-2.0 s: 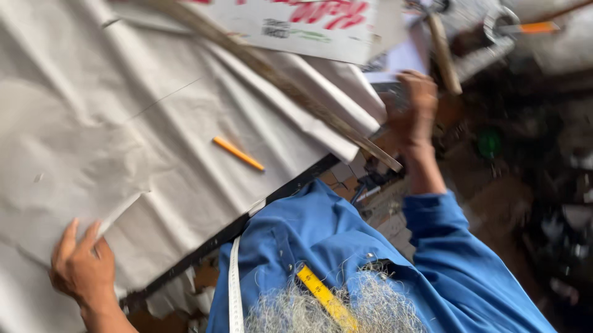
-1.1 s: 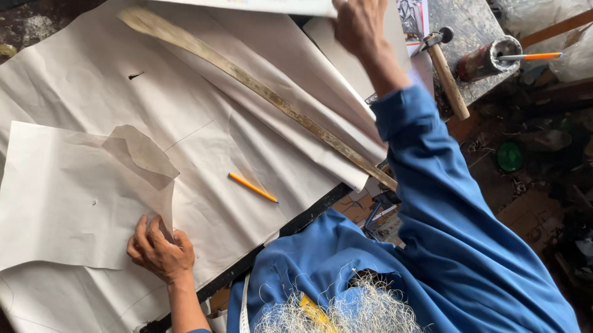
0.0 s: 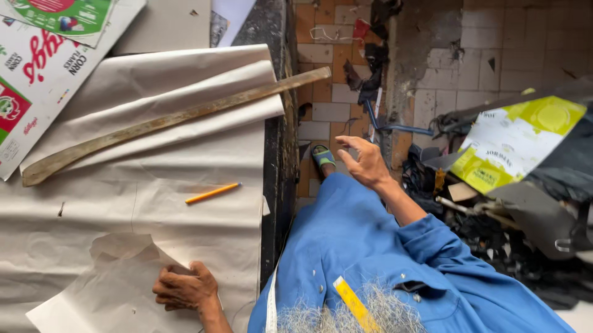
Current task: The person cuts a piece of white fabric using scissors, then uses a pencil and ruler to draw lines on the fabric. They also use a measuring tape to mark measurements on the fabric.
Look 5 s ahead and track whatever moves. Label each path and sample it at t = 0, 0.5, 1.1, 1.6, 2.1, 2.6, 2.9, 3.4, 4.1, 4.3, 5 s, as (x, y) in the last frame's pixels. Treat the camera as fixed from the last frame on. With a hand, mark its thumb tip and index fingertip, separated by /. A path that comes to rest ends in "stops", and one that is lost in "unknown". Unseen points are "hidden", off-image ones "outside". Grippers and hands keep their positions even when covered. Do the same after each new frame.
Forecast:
white paper pattern piece: (111, 296) (118, 277) (145, 310) (121, 250) (121, 250) (121, 250) (121, 250) (121, 250) (121, 250) (121, 250) (121, 258)
red-handled scissors: hidden hidden hidden outside outside (258, 11) (212, 197) (178, 213) (211, 248) (202, 245) (191, 243)
left hand: (194, 261)/(173, 273) (200, 275)/(183, 277) (196, 282)/(175, 282) (187, 254)/(163, 245) (186, 254)/(164, 245) (185, 251)/(166, 242) (184, 260)/(165, 247) (178, 261)/(158, 248) (165, 271)/(143, 255) (164, 274)/(146, 256) (134, 243)/(111, 226)
right hand: (340, 156)/(339, 141) (271, 45)/(270, 5) outside outside outside (230, 23)/(249, 26) (218, 195)/(222, 193) (209, 227)/(201, 216) (220, 267)/(240, 261) (206, 266)/(232, 252) (194, 264)/(220, 248)

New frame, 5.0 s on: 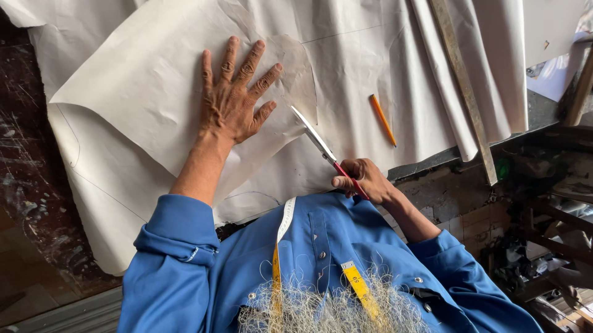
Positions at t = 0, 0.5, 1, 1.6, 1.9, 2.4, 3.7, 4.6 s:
white paper pattern piece: (185, 91) (182, 97) (184, 101) (183, 101) (182, 103) (188, 104) (193, 115) (199, 112)
red-handled scissors: (330, 157) (330, 155) (330, 153) (323, 150) (317, 142) (309, 137) (280, 133) (276, 139)
left hand: (275, 103)/(280, 66) (281, 108)/(279, 67) (281, 109)/(279, 69) (279, 109)/(277, 66) (276, 106)/(272, 64) (275, 99)/(265, 59) (259, 86)/(246, 55) (267, 177)/(252, 135)
right hand: (333, 181)/(345, 184) (333, 180)/(347, 182) (331, 180)/(348, 183) (325, 177)/(340, 180) (320, 170)/(335, 175) (310, 163)/(327, 171) (272, 146)/(289, 164) (267, 144)/(280, 163)

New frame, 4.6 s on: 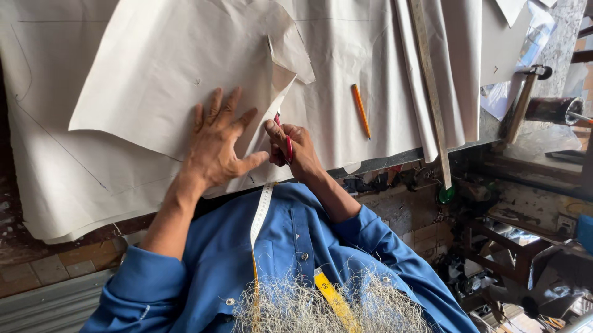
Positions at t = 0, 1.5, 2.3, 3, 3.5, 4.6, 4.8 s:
white paper pattern piece: (190, 81) (192, 74) (198, 81) (194, 91) (198, 92) (189, 93) (187, 91)
red-handled scissors: (278, 120) (272, 89) (277, 82) (329, 153) (320, 151) (314, 148) (314, 144)
left hand: (265, 157)/(253, 112) (227, 131)/(245, 116) (231, 138)/(246, 120) (239, 184)/(219, 180) (283, 104)/(283, 67) (287, 108)/(293, 71) (286, 107)/(292, 71)
right hand: (271, 122)/(276, 146) (262, 108)/(266, 131) (267, 92)/(267, 118) (337, 173)/(333, 184) (320, 175)/(327, 185) (312, 168)/(319, 180) (311, 168)/(318, 178)

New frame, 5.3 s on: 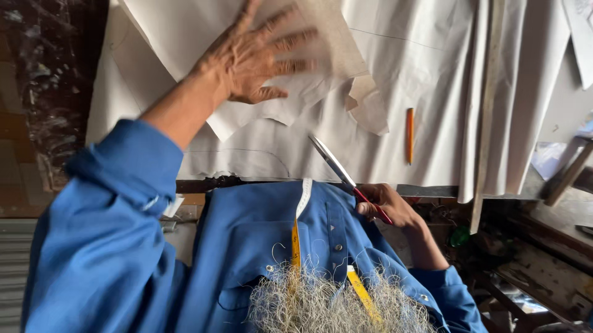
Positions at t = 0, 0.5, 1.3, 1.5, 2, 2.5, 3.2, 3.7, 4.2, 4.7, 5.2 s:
white paper pattern piece: (250, 46) (251, 54) (256, 57) (256, 58) (259, 56) (256, 59) (260, 56) (228, 39) (290, 65) (557, 97) (587, 162)
red-handled scissors: (347, 180) (335, 167) (337, 171) (342, 172) (330, 166) (331, 161) (333, 156) (332, 153) (419, 186) (466, 227) (467, 193)
left hand: (286, 97)/(310, 64) (270, 92)/(275, 46) (272, 94)/(277, 46) (272, 93)/(277, 46) (273, 93)/(278, 46) (273, 94)/(278, 46) (273, 99)/(279, 50) (275, 80)/(258, 30) (316, 17)/outside outside (583, 120)/outside
right hand: (362, 209)/(352, 201) (343, 184)/(352, 189) (350, 185)/(359, 190) (355, 183)/(362, 193) (339, 180)/(354, 185) (340, 177)/(357, 179) (354, 181)/(366, 167) (393, 208)/(390, 200) (478, 244)/(474, 245) (539, 281)/(527, 278) (582, 268)/(564, 261)

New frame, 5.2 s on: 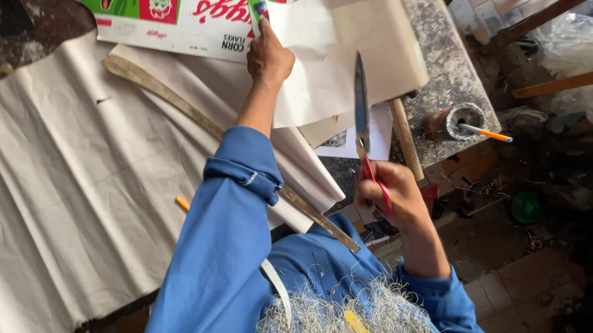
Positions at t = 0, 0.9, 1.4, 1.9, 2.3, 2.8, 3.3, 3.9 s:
white paper pattern piece: (347, 56) (333, 56) stops
red-handled scissors: (362, 143) hidden hidden (347, 26) stops
orange pencil: (183, 204) (183, 204) (183, 204) (182, 218) (198, 234) (205, 252) (180, 236) (379, 29)
curved wooden ruler: (218, 132) (235, 150) (224, 142) (285, 70) (340, 27) (406, 60) stops
left hand: (289, 46)/(264, 13) (216, 216)/(189, 199) (44, 269)/(15, 269) (186, 216)/(155, 183) (176, 226)/(148, 213) (169, 252)/(156, 239) (143, 248)/(141, 240) (246, 65)/(232, 90)
right hand: (364, 185)/(364, 185) (281, 176)/(272, 155) (244, 141)/(234, 130) (309, 104)/(301, 82) (354, 86)/(358, 67) (227, 255)/(211, 241) (198, 244)/(185, 238) (365, 43)/(383, 27)

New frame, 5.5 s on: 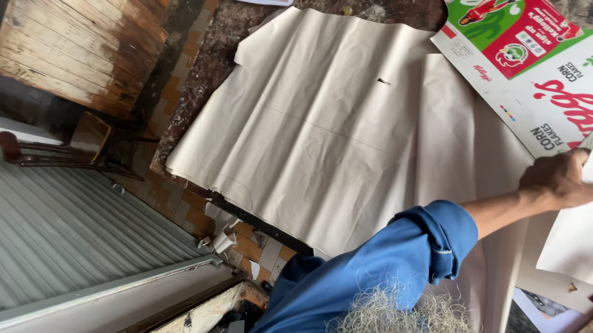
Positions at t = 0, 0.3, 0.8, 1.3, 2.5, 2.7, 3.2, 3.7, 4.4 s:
white paper pattern piece: (573, 227) (461, 118) (422, 97) (384, 100) (275, 150) (275, 143) (276, 148) (271, 147) (270, 146)
orange pencil: hidden (555, 181) (506, 197) (470, 197) (302, 132) (294, 119) (268, 158) (275, 157) (285, 157)
curved wooden ruler: hidden (473, 169) (447, 149) (439, 160) (298, 176) stops
left hand: outside/(582, 167) (437, 117)/(423, 106) (361, 94)/(359, 91) (329, 98)/(329, 92) (190, 152)/(191, 144) (226, 163)/(231, 137) (228, 161)/(234, 135) (199, 144)/(209, 114) (203, 147)/(210, 113)
right hand: (557, 211)/(578, 222) (524, 187)/(538, 195) (474, 198)/(510, 207) (455, 200)/(472, 211) (296, 148)/(307, 145) (286, 133)/(299, 120) (263, 163)/(269, 139) (268, 166)/(275, 136) (272, 172)/(286, 138)

